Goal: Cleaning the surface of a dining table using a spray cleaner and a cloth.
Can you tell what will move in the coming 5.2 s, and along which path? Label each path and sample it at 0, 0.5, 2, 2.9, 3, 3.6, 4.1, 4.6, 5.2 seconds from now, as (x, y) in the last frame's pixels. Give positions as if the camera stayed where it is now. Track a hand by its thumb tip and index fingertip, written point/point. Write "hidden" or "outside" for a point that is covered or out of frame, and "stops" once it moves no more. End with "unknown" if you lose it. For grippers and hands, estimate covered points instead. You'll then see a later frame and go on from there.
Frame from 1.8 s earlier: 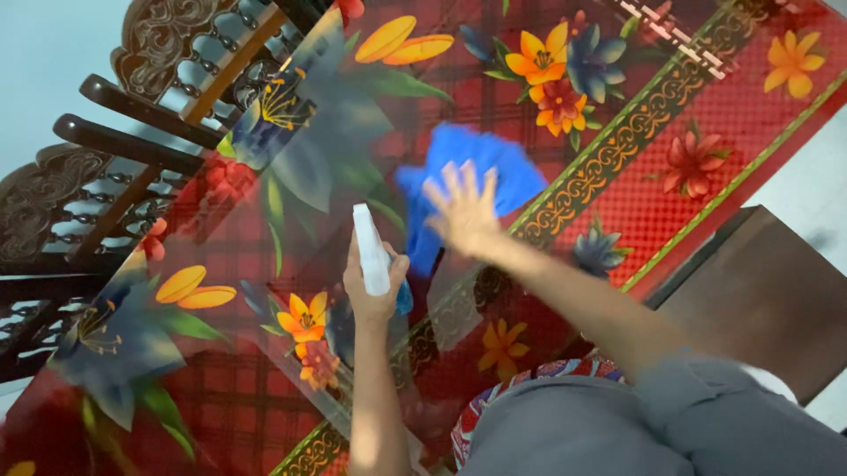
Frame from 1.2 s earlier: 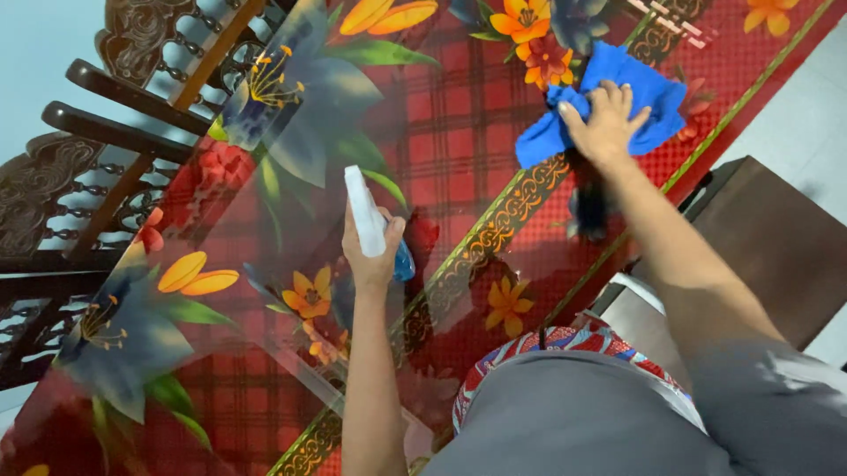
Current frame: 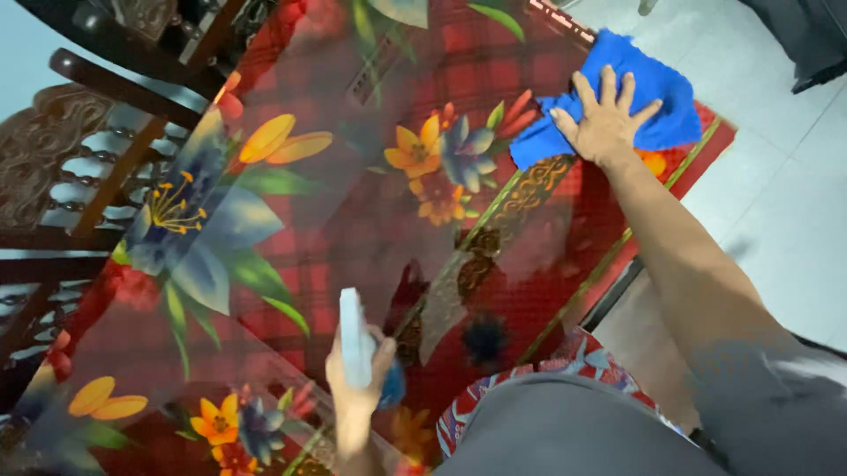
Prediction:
blue cleaning cloth: (614, 103) (654, 149) outside outside outside outside outside (279, 118) outside
blue spray bottle with white nozzle: (368, 354) (487, 289) (352, 189) (337, 177) (334, 176) (327, 181) (336, 189) (330, 196) (343, 190)
left hand: (387, 344)/(356, 309) (517, 277)/(466, 231) (371, 167)/(311, 166) (356, 149)/(296, 163) (350, 146)/(296, 165) (343, 155)/(289, 177) (352, 157)/(293, 169) (343, 172)/(294, 179) (354, 162)/(303, 178)
right hand: (555, 114)/(580, 79) (594, 177)/(602, 133) outside (284, 22)/outside (269, 57)/(261, 16) (263, 48)/(238, 24) outside (303, 173)/(267, 156) outside

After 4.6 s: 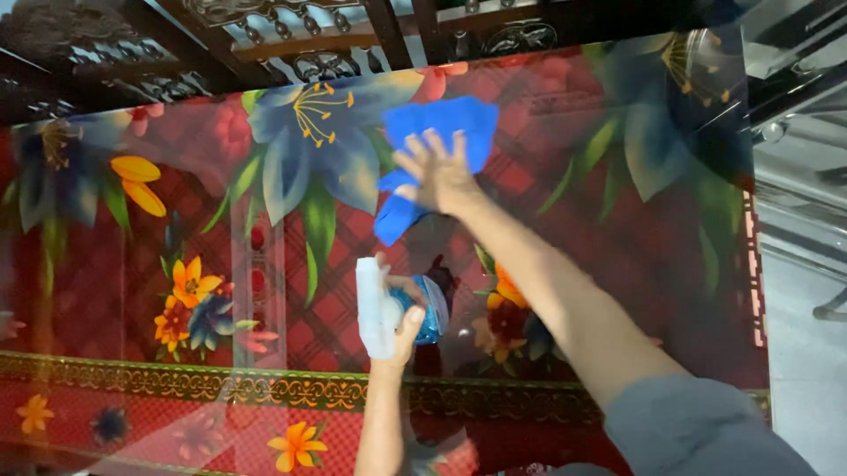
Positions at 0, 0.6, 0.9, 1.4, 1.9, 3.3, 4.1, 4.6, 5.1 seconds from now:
blue cleaning cloth: (434, 152) (656, 171) (418, 224) (371, 261) (392, 233) (511, 122) (551, 278) (582, 62) (591, 206)
blue spray bottle with white nozzle: (397, 309) (410, 301) (404, 371) (481, 353) (636, 341) (666, 323) (694, 356) (710, 368) (692, 346)
left hand: (424, 307)/(390, 260) (440, 297)/(397, 253) (434, 356)/(394, 313) (507, 376)/(455, 308) (419, 253)/(396, 224) (502, 147)/(492, 112) (529, 303)/(520, 267) (561, 75)/(550, 38) (559, 232)/(560, 195)
right hand: (402, 185)/(394, 148) (609, 154)/(652, 135) (387, 254)/(386, 217) (491, 428)/(476, 322) (590, 350)/(600, 305) (625, 323)/(657, 263) (650, 355)/(690, 292) (671, 365)/(715, 305) (651, 348)/(683, 291)

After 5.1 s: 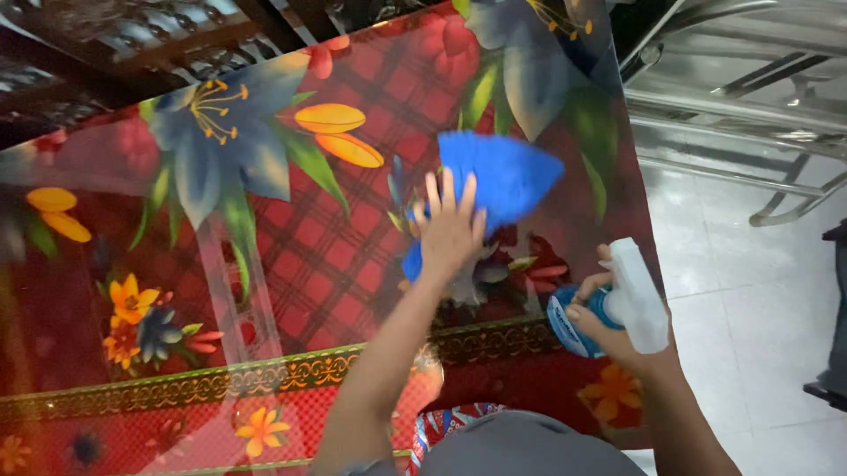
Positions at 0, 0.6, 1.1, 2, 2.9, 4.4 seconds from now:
blue cleaning cloth: (487, 189) (506, 191) (487, 14) (530, 265) (534, 19) (165, 279)
blue spray bottle with white nozzle: (610, 307) (632, 302) (635, 314) (651, 323) (629, 299) (631, 327)
left hand: (483, 213)/(473, 177) (497, 219)/(485, 181) (494, 23)/outside (517, 288)/(513, 250) (547, 40)/outside (190, 294)/(158, 302)
right hand: (573, 317)/(593, 253) (591, 303)/(631, 248) (594, 319)/(620, 285) (607, 322)/(636, 276) (593, 297)/(636, 250) (600, 329)/(636, 264)

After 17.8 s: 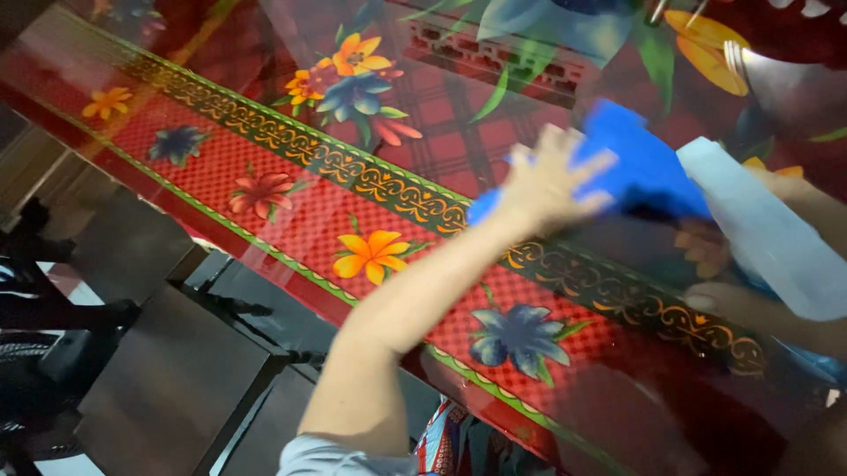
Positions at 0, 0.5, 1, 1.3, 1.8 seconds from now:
blue cleaning cloth: (615, 165) (438, 119) (515, 147) (504, 149) (499, 157)
blue spray bottle with white nozzle: hidden hidden (759, 282) (737, 288) (742, 281)
left hand: (604, 198)/(608, 156) (448, 153)/(435, 123) (497, 194)/(497, 156) (479, 175)/(477, 139) (466, 187)/(476, 149)

